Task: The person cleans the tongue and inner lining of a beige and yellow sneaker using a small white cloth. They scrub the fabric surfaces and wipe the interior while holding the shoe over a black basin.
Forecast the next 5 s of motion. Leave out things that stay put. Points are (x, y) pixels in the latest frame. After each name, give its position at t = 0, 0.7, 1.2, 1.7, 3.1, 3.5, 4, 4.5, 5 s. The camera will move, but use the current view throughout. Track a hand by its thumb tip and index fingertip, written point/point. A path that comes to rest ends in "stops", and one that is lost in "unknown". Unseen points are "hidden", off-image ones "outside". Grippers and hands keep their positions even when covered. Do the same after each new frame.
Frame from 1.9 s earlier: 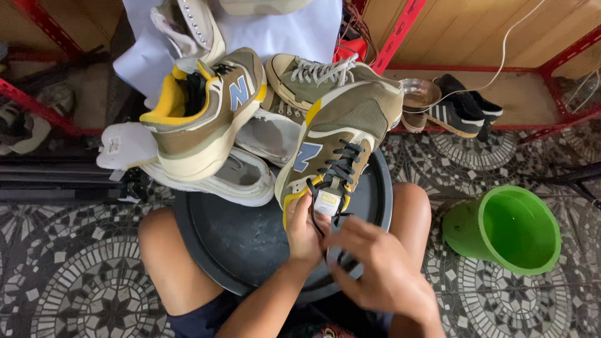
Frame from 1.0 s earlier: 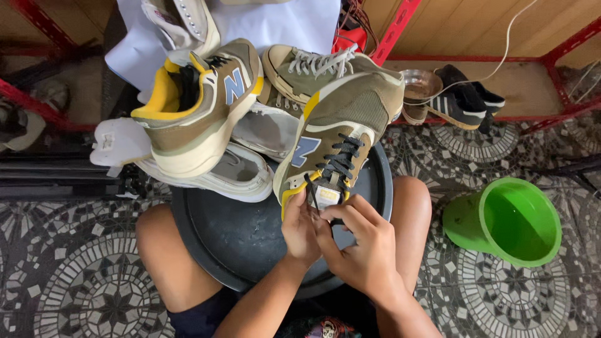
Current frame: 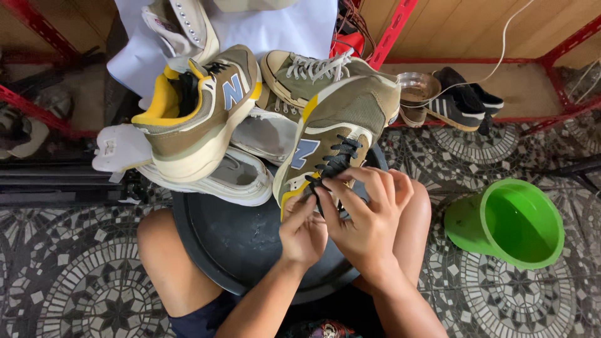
beige and yellow sneaker: (333, 146) (338, 147) (340, 148) (337, 144) (333, 146) (332, 144) (319, 142) (309, 147) (299, 144)
black shoelace: (334, 166) (337, 160) (356, 149) (352, 146) (332, 173) (328, 173) (315, 167) (309, 173) (308, 164)
left hand: (312, 199)/(312, 175) (311, 183)/(318, 198) (308, 199)/(315, 190) (304, 210)/(309, 197) (291, 202)/(302, 171) (295, 191)/(316, 169) (302, 194)/(301, 165) (291, 208)/(308, 222) (312, 217)/(319, 217)
right hand: (321, 181)/(324, 184) (339, 172)/(331, 177) (315, 180)/(324, 187) (314, 178)/(320, 185) (337, 218)/(335, 220) (352, 206)/(349, 208) (352, 156)/(360, 125) (338, 154)/(350, 117) (330, 136)/(327, 112)

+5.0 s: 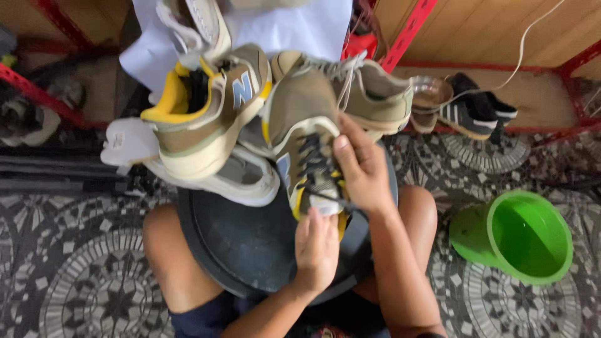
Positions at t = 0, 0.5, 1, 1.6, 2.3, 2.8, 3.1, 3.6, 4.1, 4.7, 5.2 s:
beige and yellow sneaker: (307, 146) (293, 146) (296, 144) (296, 144) (297, 144) (301, 145) stops
black shoelace: (315, 167) (297, 163) (303, 162) (304, 162) (303, 160) (306, 161) (308, 161) (310, 158) (313, 157) (321, 156) (315, 158)
left hand: (316, 220)/(324, 221) (282, 194)/(297, 165) (296, 200)/(309, 173) (292, 198)/(310, 172) (290, 199)/(321, 183) (290, 197)/(316, 177) (292, 197)/(324, 181) (303, 195)/(326, 177) (325, 215)/(323, 180) (334, 223)/(334, 205) (322, 226)/(312, 202)
right hand: (339, 140)/(337, 115) (319, 135)/(318, 116) (318, 190)/(316, 185) (329, 202)/(334, 195) (323, 216)/(324, 214) (326, 221)/(331, 221) (323, 221)/(332, 223) (322, 216)/(335, 221) (341, 211)/(347, 211) (351, 218)/(343, 221) (340, 213)/(344, 211)

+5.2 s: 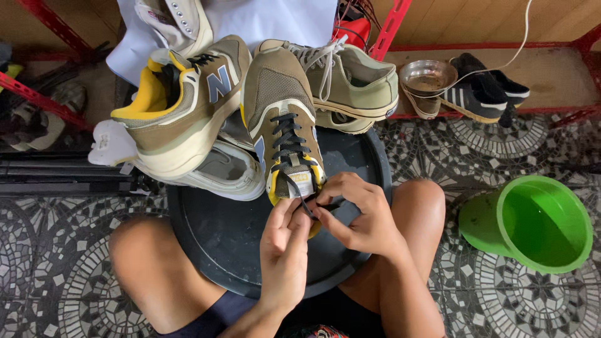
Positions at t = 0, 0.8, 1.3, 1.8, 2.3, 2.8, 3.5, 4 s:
beige and yellow sneaker: (284, 138) (288, 136) (277, 139) (280, 140) (277, 141) (282, 142) (270, 148) (272, 153)
black shoelace: (290, 150) (295, 149) (275, 152) (277, 148) (261, 148) stops
left hand: (302, 221)/(295, 196) (310, 203)/(310, 202) (279, 209)/(281, 216) (264, 215)/(275, 228) (267, 199)/(261, 188) (283, 170)/(286, 179) (270, 160)/(270, 152) (260, 186)/(262, 172)
right hand: (316, 208)/(321, 205) (316, 190)/(315, 171) (290, 193)/(276, 182) (285, 173)/(288, 166) (278, 181)/(286, 166) (310, 178)/(307, 163) (292, 178)/(294, 176) (296, 182)/(302, 181)

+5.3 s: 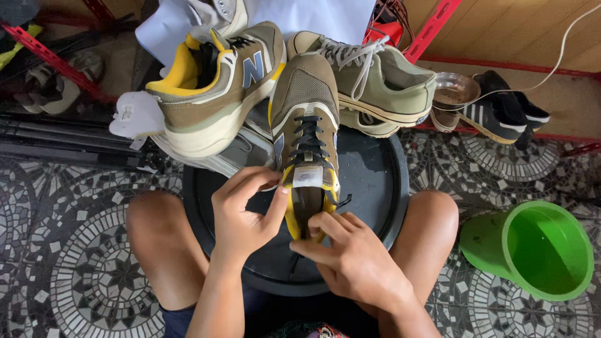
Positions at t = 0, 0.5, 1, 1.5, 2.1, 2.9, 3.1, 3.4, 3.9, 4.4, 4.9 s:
left hand: (282, 183)/(281, 181) (277, 184)/(278, 181) (325, 284)/(328, 256) (308, 253)/(294, 265) (309, 248)/(293, 262) (301, 231)/(298, 236) (301, 230)/(296, 234) (289, 201)/(273, 185) (281, 190)/(285, 178) (285, 189)/(289, 179) (287, 189)/(289, 180)
right hand: (310, 251)/(292, 245) (309, 266)/(303, 259) (330, 252)/(314, 238) (316, 249)/(316, 232) (310, 254)/(305, 239) (309, 228)/(306, 224) (305, 229)/(299, 224) (320, 202)/(316, 199) (303, 190)/(300, 184) (301, 187)/(300, 189) (299, 188)/(298, 184)

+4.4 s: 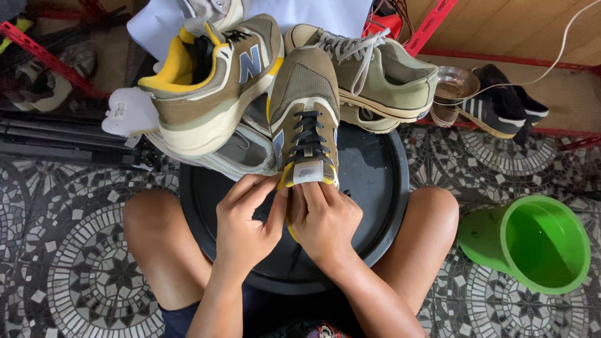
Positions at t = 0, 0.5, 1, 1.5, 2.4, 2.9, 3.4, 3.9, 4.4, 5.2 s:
left hand: (284, 188)/(288, 177) (286, 188)/(288, 178) (282, 187)/(283, 177) (282, 188)/(286, 175) (268, 174)/(277, 175) (230, 177)/(236, 175) (224, 184)/(234, 176) (265, 191)/(266, 168) (257, 179)/(262, 181) (273, 180)/(277, 184)
right hand: (300, 185)/(299, 186) (298, 186)/(297, 182) (309, 191)/(303, 192) (301, 185)/(299, 186) (302, 190)/(299, 187) (307, 204)/(311, 190) (331, 185)/(343, 151) stops

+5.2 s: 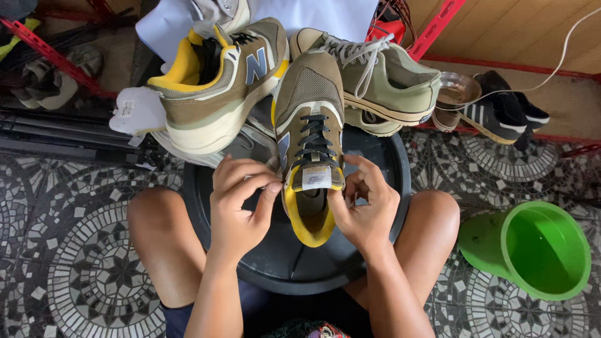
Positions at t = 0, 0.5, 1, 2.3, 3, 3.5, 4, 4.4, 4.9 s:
left hand: (277, 179)/(281, 183) (241, 188)/(242, 180) (290, 196)/(280, 177) (291, 187)/(289, 186) (278, 198)/(274, 208) (327, 222)/(317, 227) (321, 204)/(321, 183) (326, 197)/(330, 185) (326, 196)/(325, 200)
right hand: (335, 185)/(348, 155) (338, 186)/(350, 157) (339, 184)/(349, 157) (331, 162)/(326, 167) (327, 161)/(325, 156) (315, 189)/(340, 153) (322, 200)/(339, 151) (327, 202)/(348, 208) (327, 201)/(348, 207)

